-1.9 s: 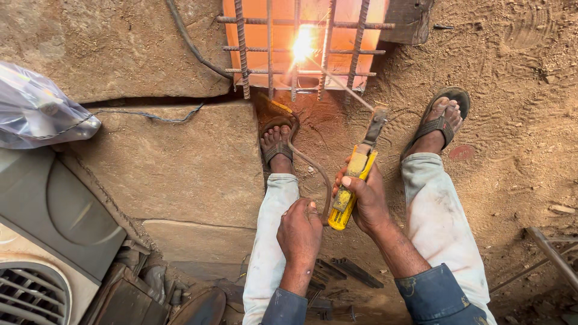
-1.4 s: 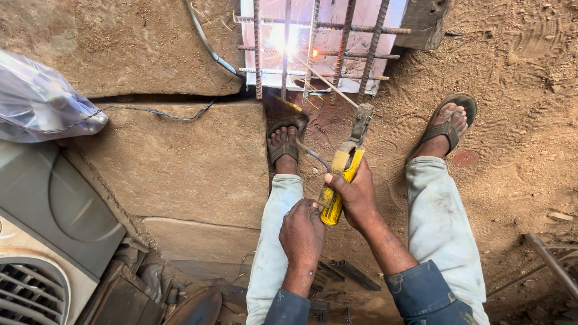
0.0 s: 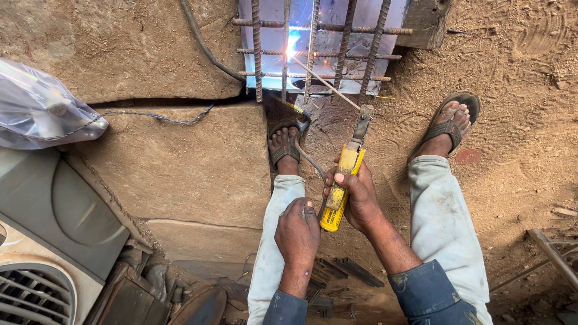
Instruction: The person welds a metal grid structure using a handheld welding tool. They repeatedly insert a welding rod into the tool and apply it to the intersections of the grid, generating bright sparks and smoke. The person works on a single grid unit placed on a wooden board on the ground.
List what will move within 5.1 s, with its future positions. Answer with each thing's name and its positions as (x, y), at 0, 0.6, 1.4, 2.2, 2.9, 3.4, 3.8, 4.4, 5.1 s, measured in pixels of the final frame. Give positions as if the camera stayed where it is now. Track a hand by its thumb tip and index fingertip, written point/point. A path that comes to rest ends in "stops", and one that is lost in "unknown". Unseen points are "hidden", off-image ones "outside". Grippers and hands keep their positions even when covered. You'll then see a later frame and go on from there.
yellow welding electrode holder with rod: (348, 168) (347, 167) (345, 152) (345, 152) (343, 151) (348, 147) (343, 124) stops
right hand: (338, 176)/(338, 160) (338, 177)/(337, 161) (329, 161)/(339, 146) (333, 162)/(336, 145) (328, 162)/(335, 146) (336, 158)/(339, 137) (321, 134)/(340, 112) (317, 138)/(334, 117) (329, 136)/(333, 123)

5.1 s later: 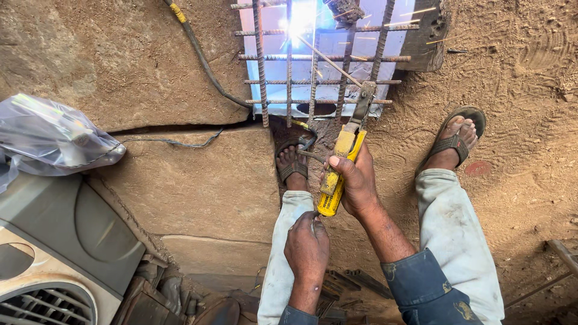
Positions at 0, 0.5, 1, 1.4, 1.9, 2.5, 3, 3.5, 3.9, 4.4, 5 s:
yellow welding electrode holder with rod: (347, 149) (348, 148) (347, 147) (343, 145) (344, 146) (342, 135) (335, 124) (338, 125) (332, 123) (329, 125) (327, 124)
right hand: (335, 158)/(339, 143) (334, 158)/(338, 143) (334, 160)/(339, 143) (327, 158)/(336, 141) (329, 158)/(335, 139) (316, 153)/(343, 126) (305, 140)/(335, 112) (315, 138)/(329, 114) (305, 138)/(328, 112) (308, 141)/(323, 116) (305, 140)/(320, 116)

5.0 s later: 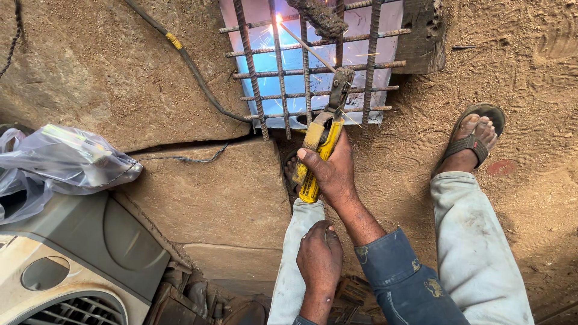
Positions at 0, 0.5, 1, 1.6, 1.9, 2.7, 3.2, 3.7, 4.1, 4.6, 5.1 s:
yellow welding electrode holder with rod: (324, 135) (324, 135) (309, 112) (298, 102) (286, 109) (275, 92) (287, 89) stops
left hand: (331, 230)/(328, 223) (331, 230)/(328, 224) (332, 236)/(329, 226) (327, 238)/(327, 222) (335, 232)/(336, 224) (342, 228)/(343, 219) (347, 225)/(347, 214) stops
right hand: (301, 153)/(319, 126) (303, 151)/(318, 128) (275, 130)/(311, 104) (259, 124)/(310, 96) (297, 138)/(304, 95) (289, 121)/(289, 79) (303, 118)/(298, 78) stops

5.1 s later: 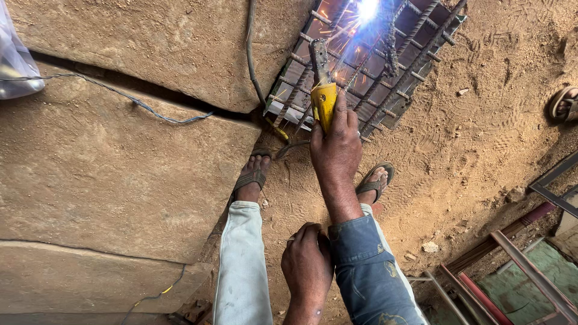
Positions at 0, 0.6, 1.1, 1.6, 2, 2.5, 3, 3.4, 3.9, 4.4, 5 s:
yellow welding electrode holder with rod: (323, 94) (322, 93) (382, 162) (367, 219) (378, 223) (390, 226) (388, 223) stops
left hand: (321, 236)/(318, 229) (319, 236)/(317, 228) (318, 234)/(314, 226) (325, 235)/(321, 229) (323, 238)/(316, 230) (336, 238)/(327, 230) (336, 238)/(328, 230) (335, 237)/(327, 229) stops
right hand: (319, 126)/(346, 92) (317, 129)/(346, 93) (369, 184)/(381, 164) (347, 235)/(364, 214) (361, 232)/(374, 218) (376, 232)/(384, 218) (373, 230)/(381, 218) stops

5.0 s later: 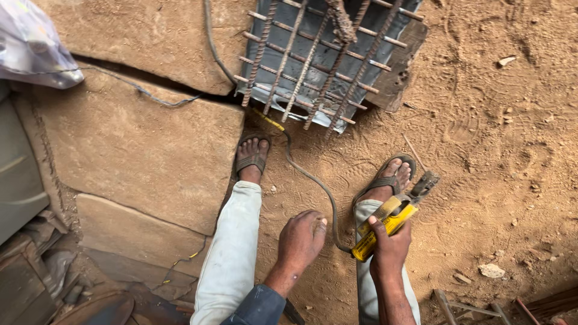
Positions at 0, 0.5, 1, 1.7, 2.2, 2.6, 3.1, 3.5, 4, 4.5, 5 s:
yellow welding electrode holder with rod: (394, 215) (391, 214) (391, 212) (395, 214) (398, 213) (395, 214) (382, 211) (369, 210) (360, 209) (358, 210) (353, 211)
left hand: (323, 223)/(319, 213) (321, 219)/(317, 212) (320, 219)/(316, 212) (321, 220)/(317, 211) (323, 219)/(318, 210) (323, 219)/(318, 211) (321, 221)/(317, 211) (322, 220)/(321, 216) (339, 229)/(339, 220) (339, 233)/(340, 219) (342, 242)/(338, 221)
right hand: (372, 218)/(389, 211) (370, 217)/(386, 210) (368, 216)/(385, 210) (373, 216)/(390, 208) (376, 217)/(392, 208) (377, 215)/(389, 208) (370, 213)/(378, 207) (371, 212)/(367, 201) (341, 216)/(353, 206) (340, 219)/(351, 207) (337, 221)/(348, 206)

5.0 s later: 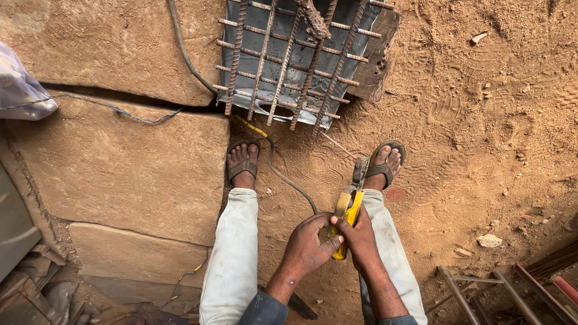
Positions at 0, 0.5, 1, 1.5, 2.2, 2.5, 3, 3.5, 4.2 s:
yellow welding electrode holder with rod: (349, 207) (345, 207) (339, 210) (359, 194) (357, 191) (356, 190) (358, 190) (339, 194) (328, 200)
left hand: (342, 239)/(335, 219) (343, 243)/(340, 216) (349, 253)/(346, 230) (327, 215)/(324, 223) (320, 212)/(319, 221) (320, 211)/(317, 221) (319, 211)/(318, 221) (327, 217)/(329, 205) (337, 237)/(330, 196)
right hand: (334, 219)/(344, 202) (330, 223)/(338, 205) (334, 233)/(328, 209) (343, 213)/(349, 196) (336, 205)/(352, 192) (335, 204)/(350, 192) (337, 203)/(352, 193) (337, 216)/(328, 195) (333, 215)/(324, 202)

